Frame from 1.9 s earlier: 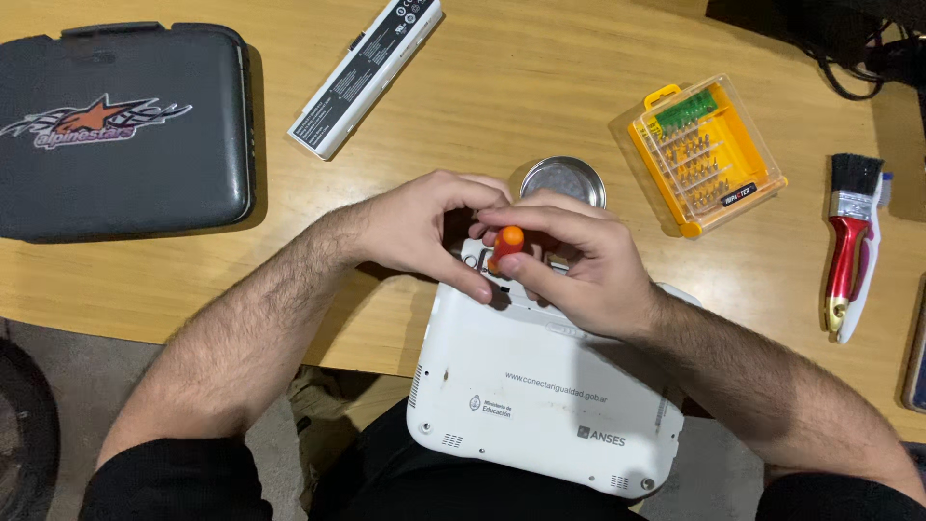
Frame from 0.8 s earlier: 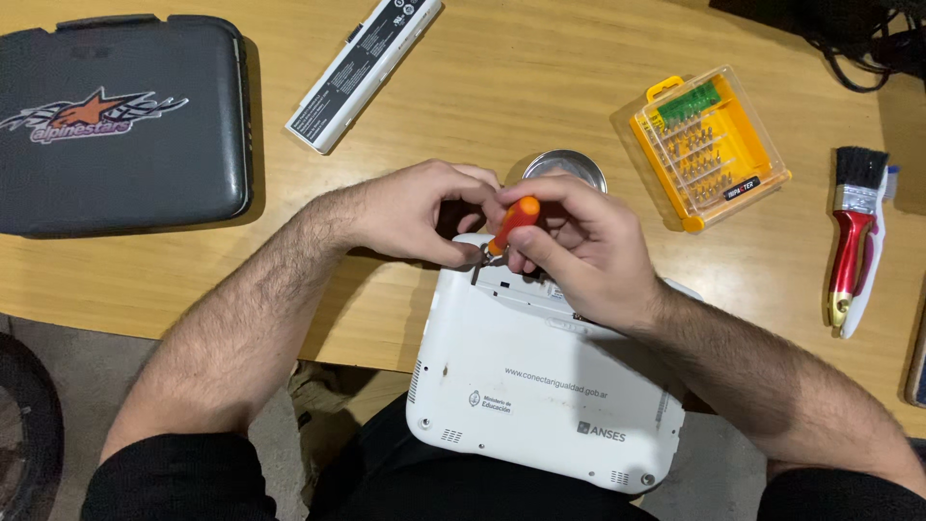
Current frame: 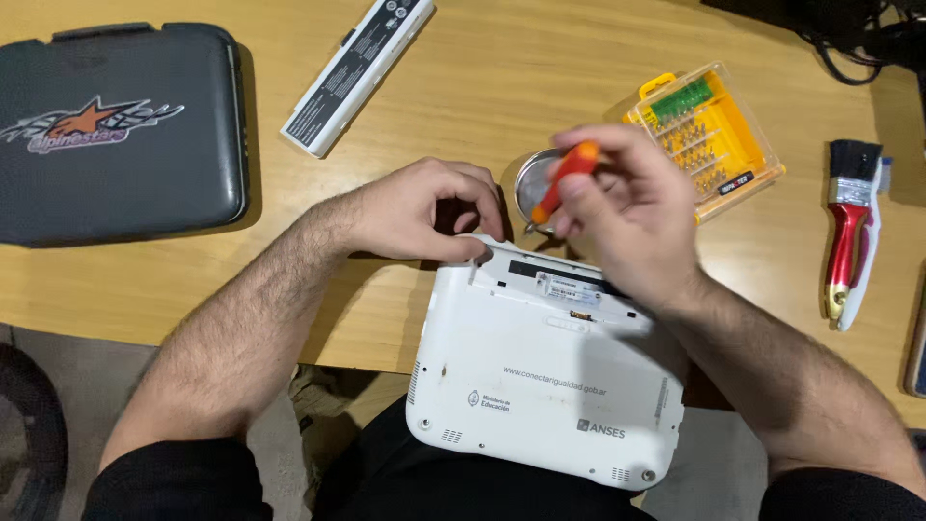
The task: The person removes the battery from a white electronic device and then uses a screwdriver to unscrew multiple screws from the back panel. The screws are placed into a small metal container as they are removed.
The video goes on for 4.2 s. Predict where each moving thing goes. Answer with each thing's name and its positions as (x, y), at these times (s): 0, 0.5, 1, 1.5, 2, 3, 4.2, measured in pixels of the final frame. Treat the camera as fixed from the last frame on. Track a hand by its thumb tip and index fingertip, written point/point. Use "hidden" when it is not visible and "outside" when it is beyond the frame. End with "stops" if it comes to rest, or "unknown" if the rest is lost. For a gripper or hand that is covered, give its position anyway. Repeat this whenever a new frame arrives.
orange and red screwdriver: (561, 184) (603, 160) (603, 175) (607, 246) (607, 244) (597, 249) (593, 253)
white netbook: (547, 363) (547, 363) (547, 363) (533, 349) (517, 335) stops
left hand: (482, 251)/(493, 241) (547, 213)/(551, 196) (533, 251)/(530, 238) (494, 250)/(506, 236) (502, 227)/(514, 217) (567, 247)/(592, 223) (580, 265)/(552, 213)
right hand: (573, 176)/(568, 133) (612, 147)/(619, 120) (615, 165)/(616, 138) (589, 261)/(609, 221) (584, 258)/(610, 223) (575, 254)/(591, 219) (588, 256)/(590, 236)

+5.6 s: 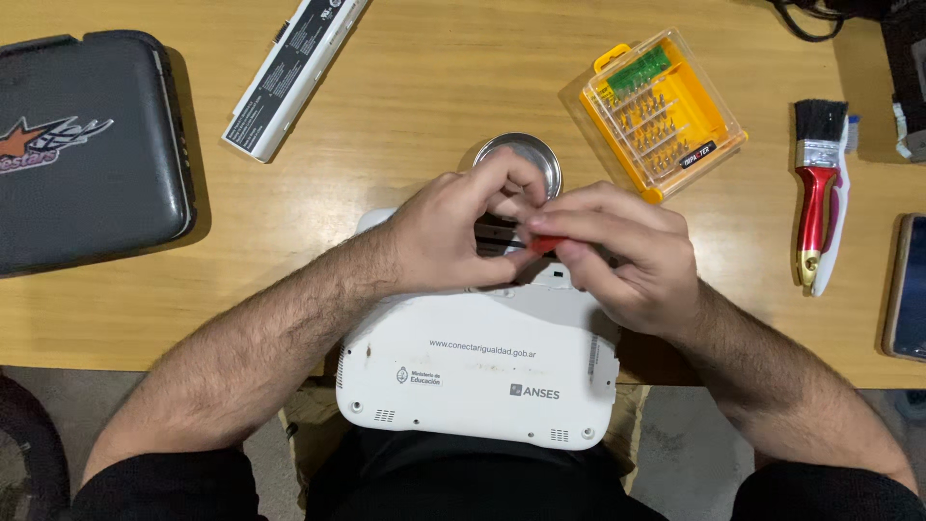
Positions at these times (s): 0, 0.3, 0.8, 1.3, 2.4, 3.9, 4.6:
orange and red screwdriver: (543, 242) (544, 242) (547, 240) (544, 245) (554, 237) (594, 186) (601, 222)
left hand: (538, 257)/(540, 204) (536, 257)/(543, 203) (540, 265)/(546, 201) (537, 267)/(552, 201) (535, 260)/(554, 186) (517, 200)/(512, 195) (488, 227)/(503, 226)
right hand: (550, 237)/(529, 225) (559, 234)/(539, 223) (567, 238)/(555, 223) (555, 241)/(544, 224) (566, 246)/(560, 201) (595, 193)/(599, 151) (584, 223)/(630, 195)

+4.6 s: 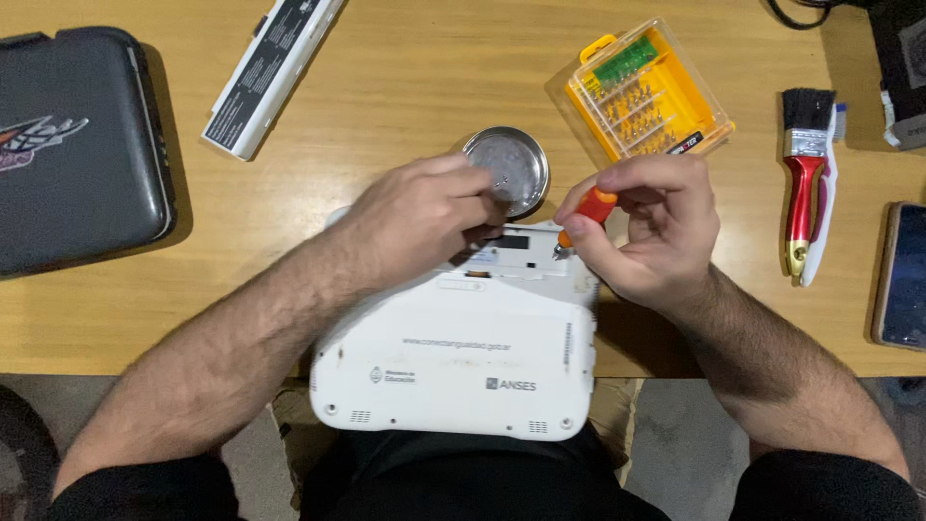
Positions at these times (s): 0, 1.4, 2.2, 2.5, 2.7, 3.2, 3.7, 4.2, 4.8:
orange and red screwdriver: (587, 216) (543, 225) (536, 230) (530, 235) (540, 230) (538, 227) (540, 238) (543, 231) (536, 226)
white netbook: (457, 324) (410, 314) stops
left hand: (476, 222)/(491, 221) (534, 247)/(560, 196) (543, 257)/(553, 170) (540, 263)/(552, 179) (541, 256)/(556, 179) (529, 248)/(562, 175) (559, 261)/(573, 159) (531, 251)/(571, 165) (528, 252)/(564, 168)
right hand: (571, 217)/(616, 188) (562, 218)/(555, 201) (542, 221)/(544, 207) (542, 232)/(545, 213) (560, 229)/(556, 221) (559, 223)/(545, 202) (537, 249)/(538, 229) (571, 228)/(547, 201) (554, 226)/(530, 196)

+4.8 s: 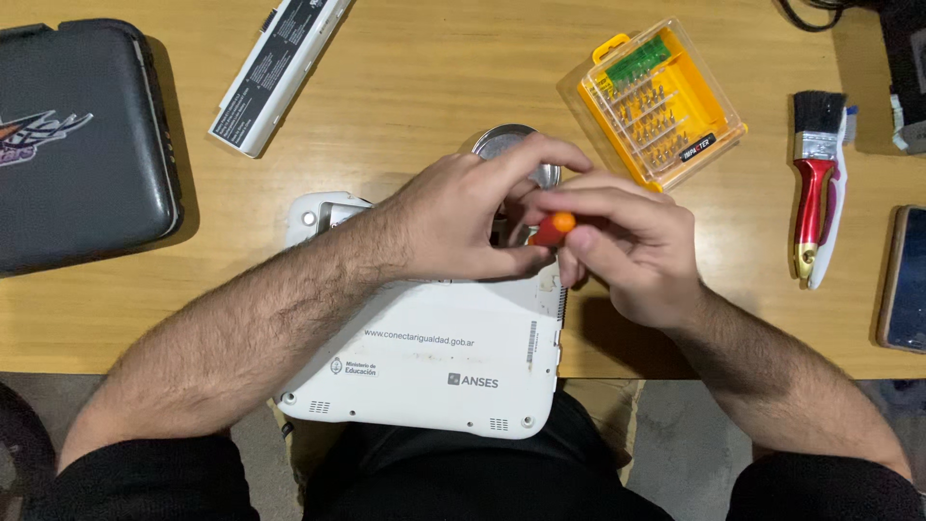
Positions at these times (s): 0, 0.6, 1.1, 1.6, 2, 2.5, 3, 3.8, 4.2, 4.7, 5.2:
orange and red screwdriver: (551, 230) (555, 227) (607, 194) (609, 188) (612, 211) (616, 226) (648, 406) (632, 407) (624, 400) (610, 399) (613, 408)
white netbook: (421, 316) (421, 316) (421, 316) (421, 316) (421, 316) (456, 288) (454, 281) stops
left hand: (542, 256)/(582, 171) (562, 259)/(577, 168) (540, 249)/(535, 218) (530, 200)/(514, 192) (536, 239)/(532, 215) (562, 215)/(559, 189) (551, 397)/(601, 306) (549, 409)/(608, 323) stops
right hand: (570, 231)/(546, 199) (546, 239)/(538, 202) (613, 202)/(615, 163) (622, 197)/(630, 162) (619, 219)/(632, 177) (624, 234)/(631, 200) (609, 425)/(700, 417) (589, 415)/(665, 411) (594, 418)/(622, 396) (606, 436)/(628, 410) (610, 429)/(606, 418)

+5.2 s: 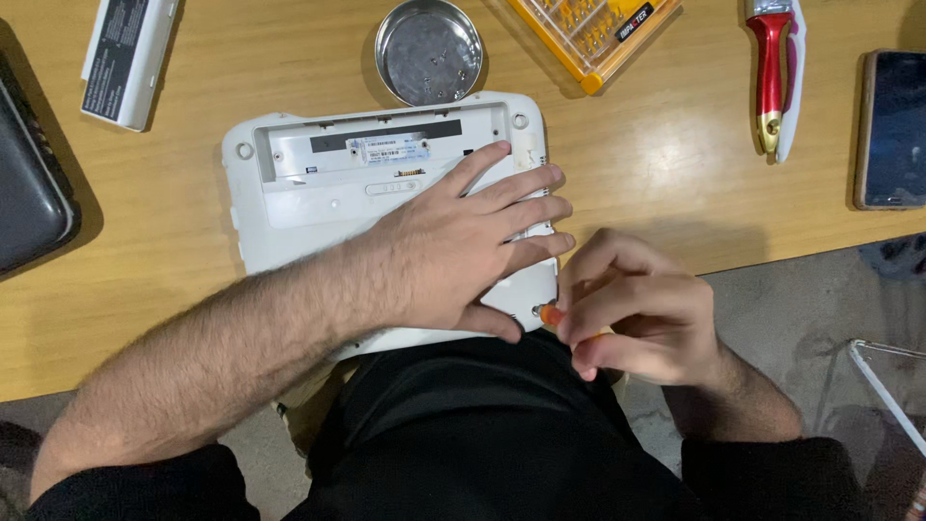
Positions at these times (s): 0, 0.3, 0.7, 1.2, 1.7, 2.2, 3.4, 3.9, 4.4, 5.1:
left hand: (514, 339)/(565, 236) (513, 282)/(561, 240) (513, 282)/(559, 241) (511, 286)/(562, 242) (518, 292)/(560, 242) stops
right hand: (568, 346)/(565, 336) (573, 364)/(582, 332) (570, 361)/(592, 317) (576, 344)/(570, 326) (588, 313)/(566, 313) (604, 305)/(560, 295) (555, 357)/(585, 314) (586, 322)/(541, 289) (597, 318)/(544, 290) (612, 324)/(549, 304)

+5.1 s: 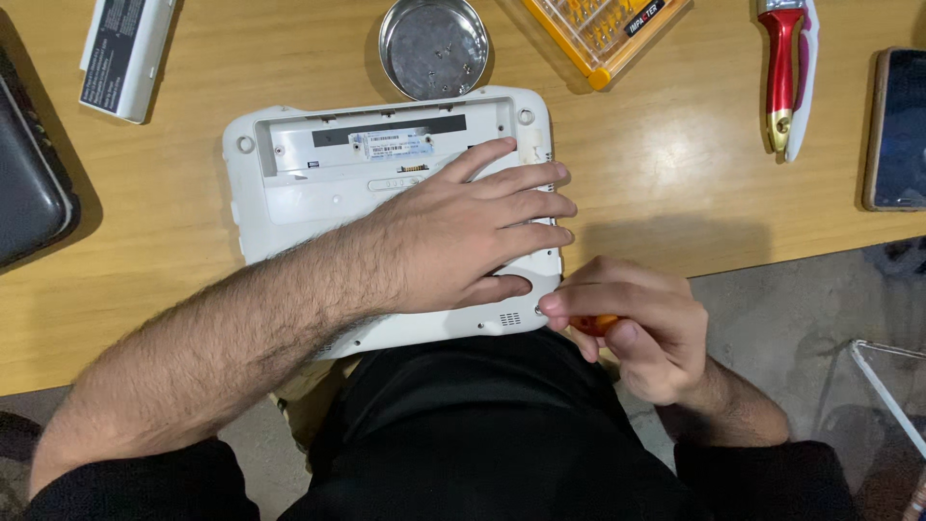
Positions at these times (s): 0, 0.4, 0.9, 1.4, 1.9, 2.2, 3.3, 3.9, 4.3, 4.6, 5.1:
orange and red screwdriver: (590, 321) (586, 326) (584, 331) (580, 325) (606, 328) (587, 322) (632, 175) (546, 335) (521, 359) (517, 358) (508, 376)
left hand: (521, 289)/(563, 241) (520, 292)/(564, 242) (521, 287)/(563, 241) (520, 290)/(563, 241) (521, 290)/(564, 240) (522, 292)/(563, 242) (478, 80)/(478, 61) (497, 265)/(517, 186) stops
right hand: (617, 325)/(553, 303) (603, 340)/(552, 312) (597, 377)/(576, 310) (603, 333)/(548, 311) (622, 350)/(572, 309) (595, 344)/(549, 305) (716, 184)/(658, 150) (543, 363)/(523, 327) (504, 389)/(489, 344) (510, 384)/(483, 342) (498, 397)/(474, 374)

